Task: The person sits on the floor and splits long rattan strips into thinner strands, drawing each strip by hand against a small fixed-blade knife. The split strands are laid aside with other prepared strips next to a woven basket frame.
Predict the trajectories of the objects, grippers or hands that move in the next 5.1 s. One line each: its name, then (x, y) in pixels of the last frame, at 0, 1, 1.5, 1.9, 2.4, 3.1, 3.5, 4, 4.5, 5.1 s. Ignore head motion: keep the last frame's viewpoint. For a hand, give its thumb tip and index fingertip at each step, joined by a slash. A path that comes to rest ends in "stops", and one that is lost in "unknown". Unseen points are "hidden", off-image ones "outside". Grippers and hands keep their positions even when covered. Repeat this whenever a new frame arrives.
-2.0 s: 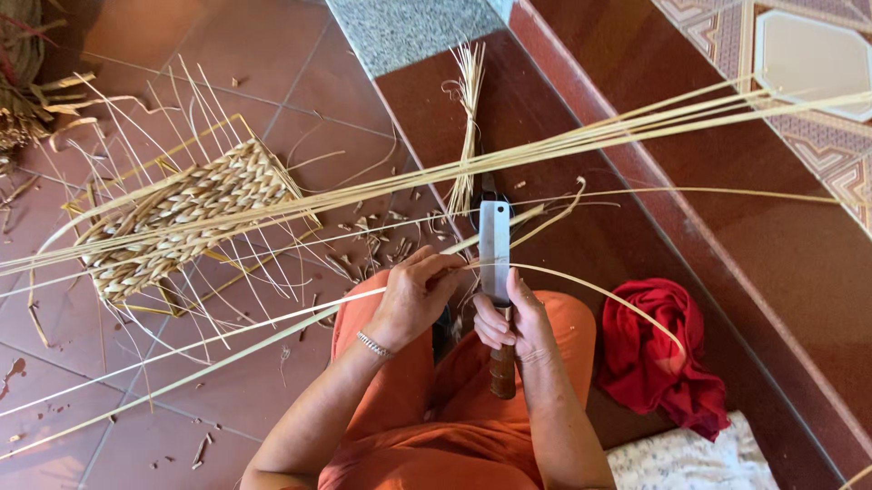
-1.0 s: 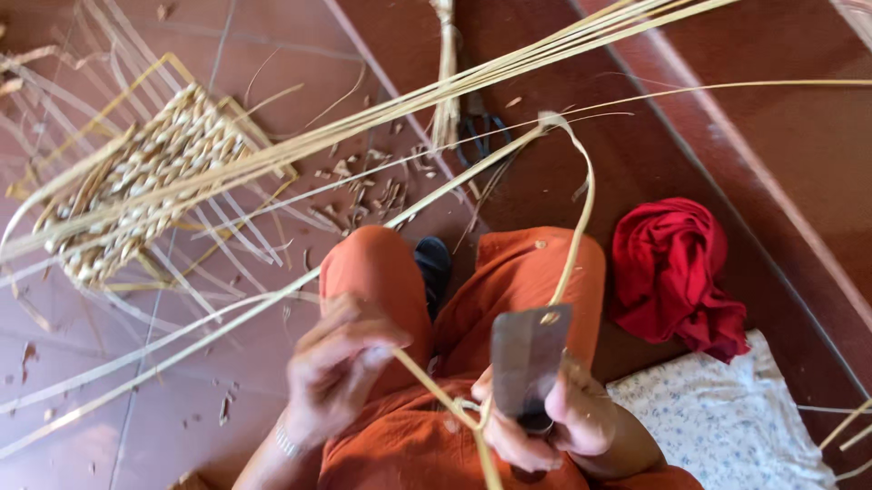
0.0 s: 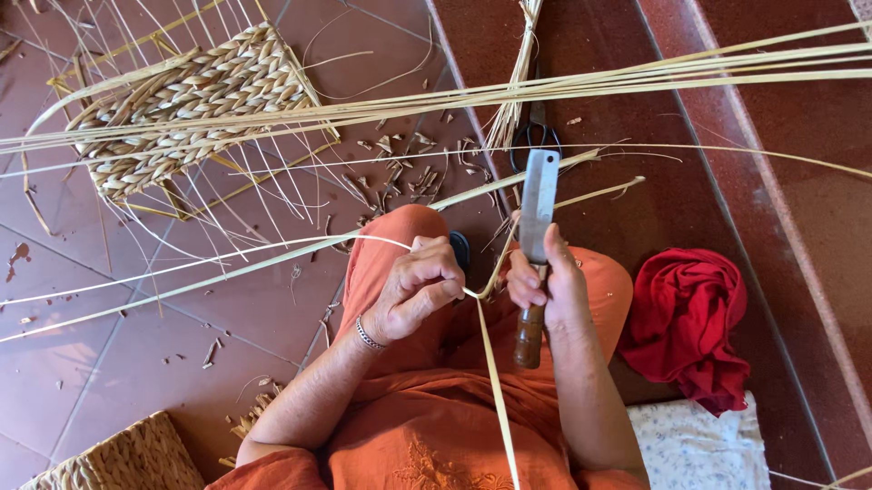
wooden-handled knife: (535, 252) (506, 272) (500, 257) (516, 238) (530, 226) (547, 262) (531, 379) (529, 385) (528, 390) (511, 303)
long rattan strip: (480, 295) (473, 246) (466, 244) (455, 229) (444, 209) (527, 236) (583, 363) (531, 428) (498, 465) (489, 370)
left hand: (455, 286)/(450, 289) (462, 251)/(451, 249) (459, 249)/(461, 243) (461, 233)/(461, 231) (454, 206)/(457, 208) (508, 244)/(507, 233) (501, 394)/(501, 385) (460, 409)/(450, 384) (463, 372)/(476, 359) (481, 357)/(486, 353)
right hand: (560, 228)/(512, 221) (534, 259)/(482, 244) (521, 226)/(476, 224) (532, 202)/(497, 209) (551, 179)/(517, 178) (574, 247)/(523, 236) (577, 392)/(502, 401) (513, 484)/outside (562, 415)/(487, 430) (546, 290)/(482, 297)

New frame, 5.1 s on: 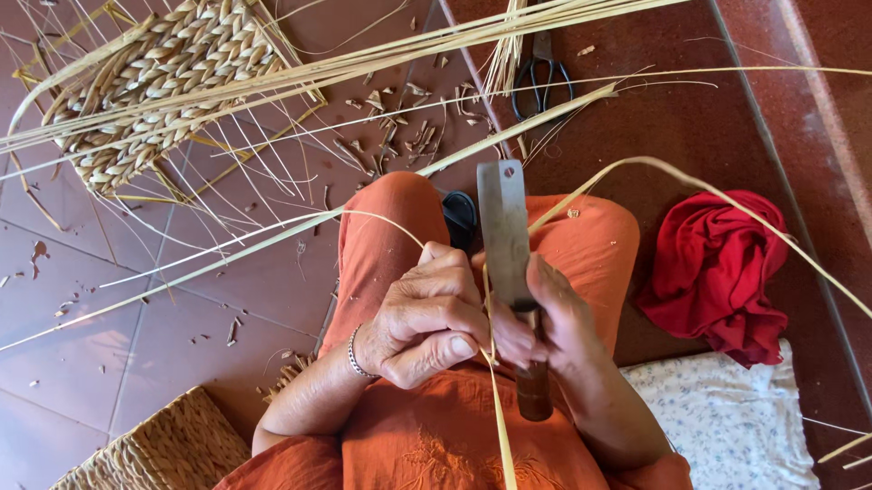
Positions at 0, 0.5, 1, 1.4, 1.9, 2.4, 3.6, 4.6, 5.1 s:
wooden-handled knife: (512, 279) (515, 244) (556, 209) (558, 190) (508, 250) (506, 241) (609, 204) (546, 259) (517, 251)
long rattan strip: (489, 357) (487, 320) (503, 280) (456, 252) (476, 229) (464, 220) (467, 202) (458, 184) (466, 182)
left hand: (476, 350)/(483, 341) (467, 307)/(465, 301) (458, 268)/(453, 265) (448, 254)/(446, 252) (454, 239)/(453, 231) (432, 231)/(432, 223) (413, 223)/(415, 221) (428, 201)/(434, 200) (441, 198)/(442, 199)
right hand: (550, 263)/(481, 274) (544, 217)/(483, 222) (582, 184)/(531, 184) (587, 165)/(536, 160) (534, 234)/(479, 232) (535, 219)/(481, 211) (641, 184)/(597, 194) (577, 254)/(530, 216) (534, 261)/(491, 230)

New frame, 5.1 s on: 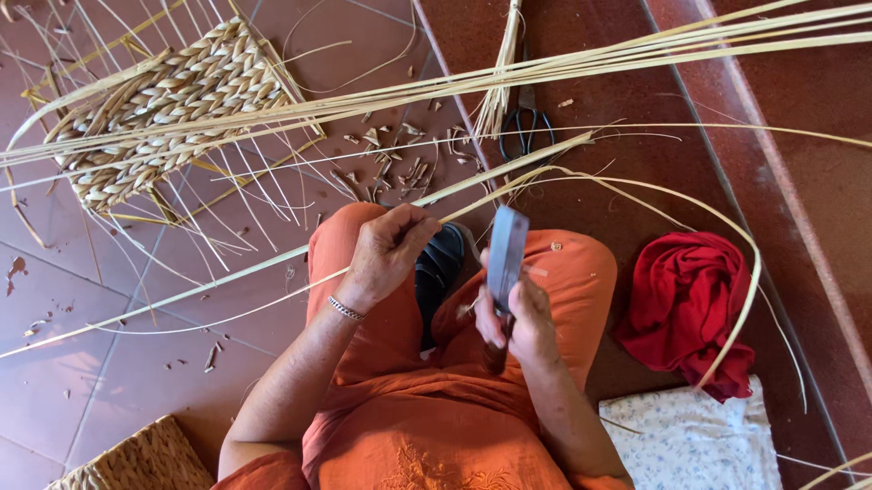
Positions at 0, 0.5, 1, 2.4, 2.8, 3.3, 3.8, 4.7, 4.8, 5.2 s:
wooden-handled knife: (503, 279) (590, 335) (587, 292) hidden (588, 328) (556, 258) (553, 210) (471, 254) (467, 246) (465, 213)
long rattan strip: (456, 214) (443, 161) (466, 124) (602, 448) (521, 381) (520, 314) (474, 261) (441, 244) (433, 238) (420, 217)
left hand: (433, 227)/(433, 229) (413, 184)/(415, 182) (435, 154)/(445, 138) (417, 432)/(417, 409) (459, 342)/(454, 333) (453, 300)/(453, 289) (436, 262)/(436, 260) (410, 248)/(410, 241) (412, 242)/(413, 238) (413, 220)/(414, 217)
right hand: (519, 289)/(479, 259) (599, 350)/(555, 347) (620, 313)/(578, 255) (569, 477)/(483, 484) (618, 347)/(552, 319) (586, 247)/(532, 233) (579, 193)/(536, 184) (489, 231)/(441, 234) (483, 217)/(438, 223) (476, 183)/(436, 187)

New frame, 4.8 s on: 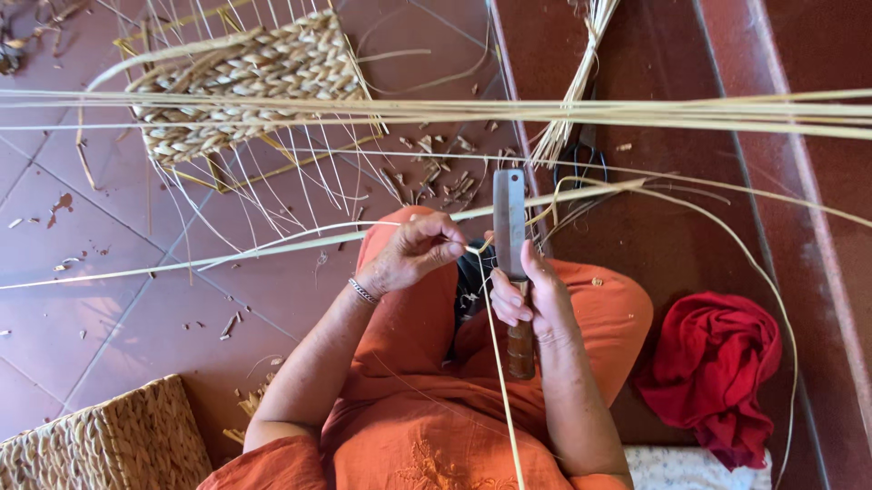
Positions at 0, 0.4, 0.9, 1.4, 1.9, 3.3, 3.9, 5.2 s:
wooden-handled knife: (512, 265) (512, 234) (521, 221) (548, 208) (533, 253) (558, 311) (564, 264) (531, 271)
long rattan strip: (480, 252) (469, 229) (447, 216) (442, 181) (513, 228) (510, 371) (520, 316) (478, 239)
left hand: (459, 252)/(460, 248) (463, 232)/(463, 228) (458, 214)/(458, 214) (439, 186)/(439, 183) (495, 235)/(494, 223) (479, 334)/(482, 325) (474, 280)/(472, 275) (465, 243)/(459, 237)
right hand: (534, 241)/(488, 238) (530, 207)/(488, 203) (531, 180)/(492, 180) (567, 184)/(514, 171) (562, 240)/(505, 221) (589, 303)/(525, 291) (595, 249)/(543, 237) (565, 254)/(505, 230)

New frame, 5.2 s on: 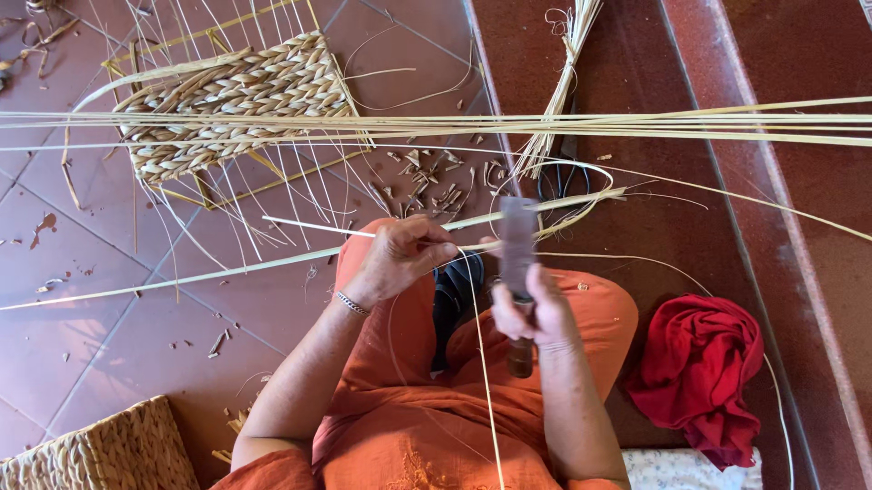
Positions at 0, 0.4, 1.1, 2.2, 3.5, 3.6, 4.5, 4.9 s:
wooden-handled knife: (518, 279) (504, 260) (507, 226) (525, 231) (541, 450) (597, 433) (543, 282) (539, 271)
long rattan strip: (466, 249) (480, 244) (455, 212) (482, 140) (603, 416) (645, 400) (515, 334) (509, 322)
left hand: (453, 253)/(447, 247) (443, 240)/(438, 235) (458, 211)/(458, 205) (451, 165)/(448, 164) (462, 412)/(461, 397) (468, 367)/(465, 354) (479, 307)/(482, 296) (479, 301)/(487, 291)
right hand: (551, 261)/(492, 239) (523, 243)/(481, 237) (520, 187)/(481, 187) (553, 200)/(495, 186) (586, 485)/(523, 478) (626, 448)/(543, 437) (573, 267)/(520, 256) (568, 253)/(522, 242)

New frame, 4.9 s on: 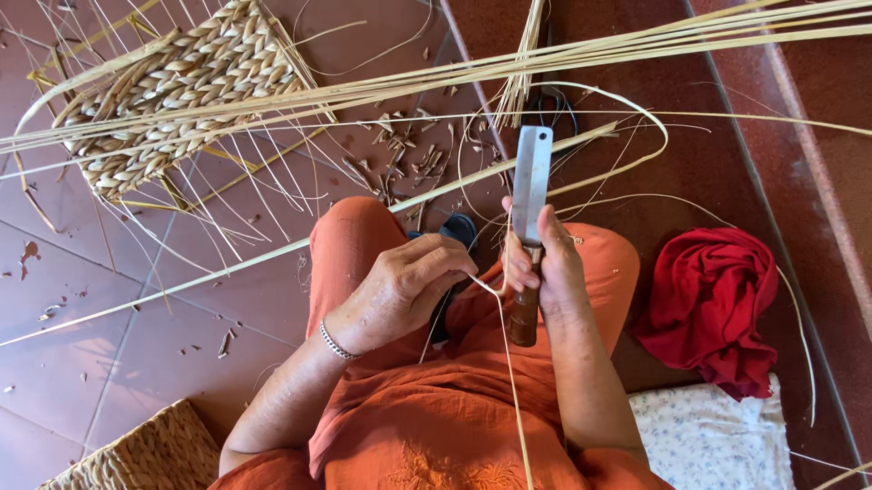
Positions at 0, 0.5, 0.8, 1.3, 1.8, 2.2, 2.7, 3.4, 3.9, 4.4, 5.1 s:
wooden-handled knife: (527, 231) (526, 198) (527, 194) (481, 225) (462, 258) (428, 286) (527, 265) (544, 276) (537, 240) (526, 245) (544, 247)
long rattan strip: (499, 293) (467, 262) (440, 252) (455, 201) (294, 18) (330, 73) (409, 157) (518, 205) (465, 208) (555, 203) (575, 213)
left hand: (462, 278)/(468, 268) (462, 275)/(468, 262) (430, 271)/(425, 264) (409, 241)/(406, 210) (188, 158)/(202, 169) (49, 201)/(35, 188) (444, 204)/(445, 194) (488, 210)/(492, 198) (374, 219)/(385, 213) (498, 229)/(500, 218) (505, 241)/(509, 241)
right hand: (556, 208)/(506, 202) (542, 174)/(508, 176) (547, 167)/(514, 168) (507, 205)/(452, 200) (480, 258)/(432, 244) (455, 292)/(413, 271) (560, 241)/(500, 226) (561, 262)/(540, 221) (545, 229)/(548, 189) (525, 241)/(536, 205) (546, 247)/(561, 215)

